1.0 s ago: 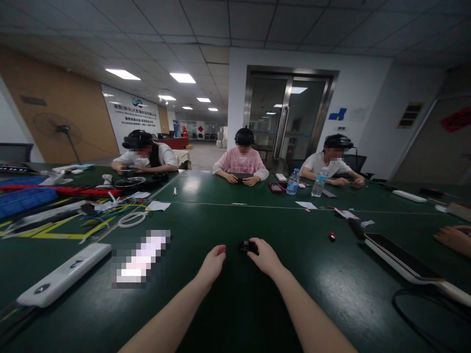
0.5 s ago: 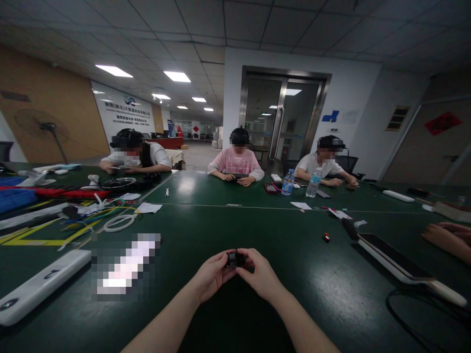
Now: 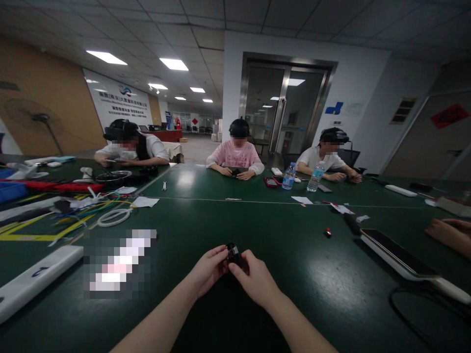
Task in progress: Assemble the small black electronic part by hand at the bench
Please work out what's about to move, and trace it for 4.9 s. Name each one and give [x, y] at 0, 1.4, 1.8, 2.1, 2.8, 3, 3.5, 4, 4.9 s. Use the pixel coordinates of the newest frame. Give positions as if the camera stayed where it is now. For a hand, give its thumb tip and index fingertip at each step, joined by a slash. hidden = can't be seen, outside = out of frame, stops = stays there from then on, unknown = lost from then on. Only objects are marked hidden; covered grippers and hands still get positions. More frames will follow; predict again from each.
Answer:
black electronic housing: [234, 256] [226, 264] [225, 264] [226, 263] [227, 261] [228, 261] [231, 257] [230, 255] [225, 261]
tiny dark metallic component: [235, 251] hidden hidden [236, 256] [250, 245] [249, 250] [255, 247] [254, 246] [233, 263]
left hand: [230, 251]/[231, 247] [228, 278]/[232, 258] [227, 281]/[234, 259] [226, 281]/[234, 258] [226, 280]/[232, 257] [226, 281]/[232, 257] [229, 273]/[234, 252] [229, 271]/[234, 252] [229, 276]/[235, 254]
right hand: [234, 264]/[235, 263] [233, 276]/[230, 267] [234, 276]/[230, 268] [240, 262]/[237, 255] [253, 249]/[249, 241] [252, 252]/[248, 247] [257, 249]/[254, 243] [257, 249]/[255, 243] [236, 268]/[230, 261]

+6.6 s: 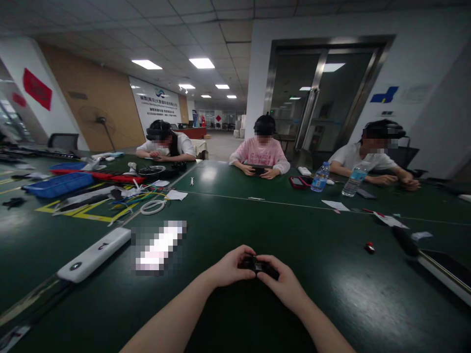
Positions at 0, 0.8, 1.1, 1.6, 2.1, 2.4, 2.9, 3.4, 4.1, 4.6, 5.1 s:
tiny dark metallic component: [258, 266] [259, 264] [258, 266] [257, 266] [258, 268] [259, 269] [259, 269] [263, 261] [279, 249] [284, 245] [279, 247]
right hand: [260, 274]/[256, 258] [260, 274]/[256, 261] [259, 274]/[256, 262] [259, 275]/[256, 263] [259, 276]/[255, 264] [260, 278]/[255, 265] [261, 277]/[255, 266] [265, 267]/[261, 258] [281, 255]/[280, 243] [285, 251]/[285, 241] [281, 254]/[279, 244]

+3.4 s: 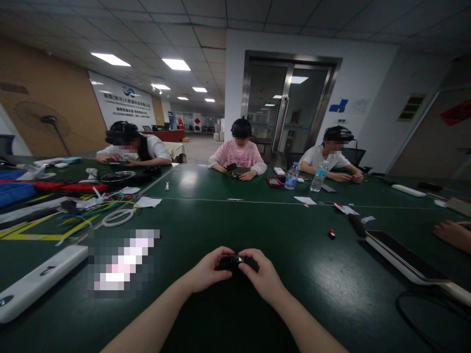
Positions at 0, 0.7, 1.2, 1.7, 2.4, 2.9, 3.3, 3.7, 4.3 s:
tiny dark metallic component: [240, 259] [255, 246] [259, 241] [254, 244] [237, 264] [235, 267] [235, 268] stops
right hand: [242, 265]/[238, 257] [256, 251]/[256, 240] [260, 247]/[260, 237] [256, 250]/[255, 241] [239, 270]/[234, 261] [239, 275]/[233, 265] [239, 277]/[233, 262] [237, 279]/[233, 265] [236, 282]/[232, 268]

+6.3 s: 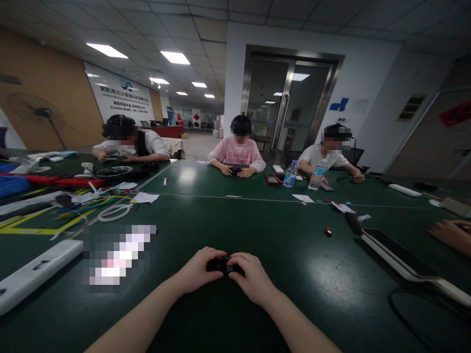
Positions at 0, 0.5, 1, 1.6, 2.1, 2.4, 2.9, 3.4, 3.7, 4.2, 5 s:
tiny dark metallic component: [230, 268] [231, 264] [242, 251] [253, 243] [253, 242] [244, 248] [229, 265] stops
right hand: [232, 275]/[227, 267] [233, 271]/[228, 263] [245, 257]/[241, 245] [255, 249]/[253, 240] [255, 249]/[255, 238] [246, 254]/[245, 244] [231, 272]/[226, 264] [231, 275]/[225, 265] [232, 277]/[227, 260] [233, 275]/[227, 261] [230, 275]/[227, 265]

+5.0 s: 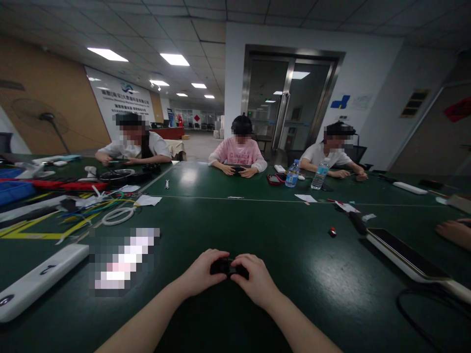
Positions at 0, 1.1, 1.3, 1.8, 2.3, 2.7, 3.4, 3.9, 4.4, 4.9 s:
tiny dark metallic component: [233, 269] [232, 266] [234, 265] [243, 254] [251, 248] [253, 248] [247, 251] [233, 264] [232, 269] [233, 268]
right hand: [234, 278]/[231, 268] [234, 274]/[231, 265] [236, 271]/[233, 261] [245, 260]/[243, 249] [251, 255]/[250, 243] [254, 253]/[254, 243] [248, 257]/[247, 246] [236, 270]/[233, 262] [235, 279]/[230, 265] [236, 277]/[231, 265]

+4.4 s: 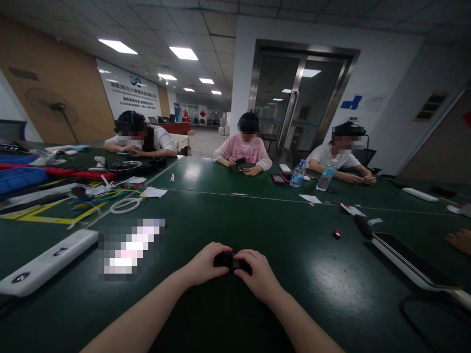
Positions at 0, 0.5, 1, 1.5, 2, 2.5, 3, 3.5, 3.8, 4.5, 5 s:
tiny dark metallic component: [235, 264] [236, 263] [236, 263] [236, 263] [240, 257] [250, 246] [259, 241] [258, 242] [248, 247] [235, 264] [235, 264]
right hand: [238, 273]/[233, 260] [239, 272]/[234, 260] [237, 272]/[234, 259] [237, 270]/[234, 261] [242, 262]/[239, 253] [252, 252]/[250, 242] [260, 246]/[260, 237] [258, 247]/[258, 238] [250, 253]/[248, 244] [236, 271]/[232, 261] [238, 272]/[234, 258]

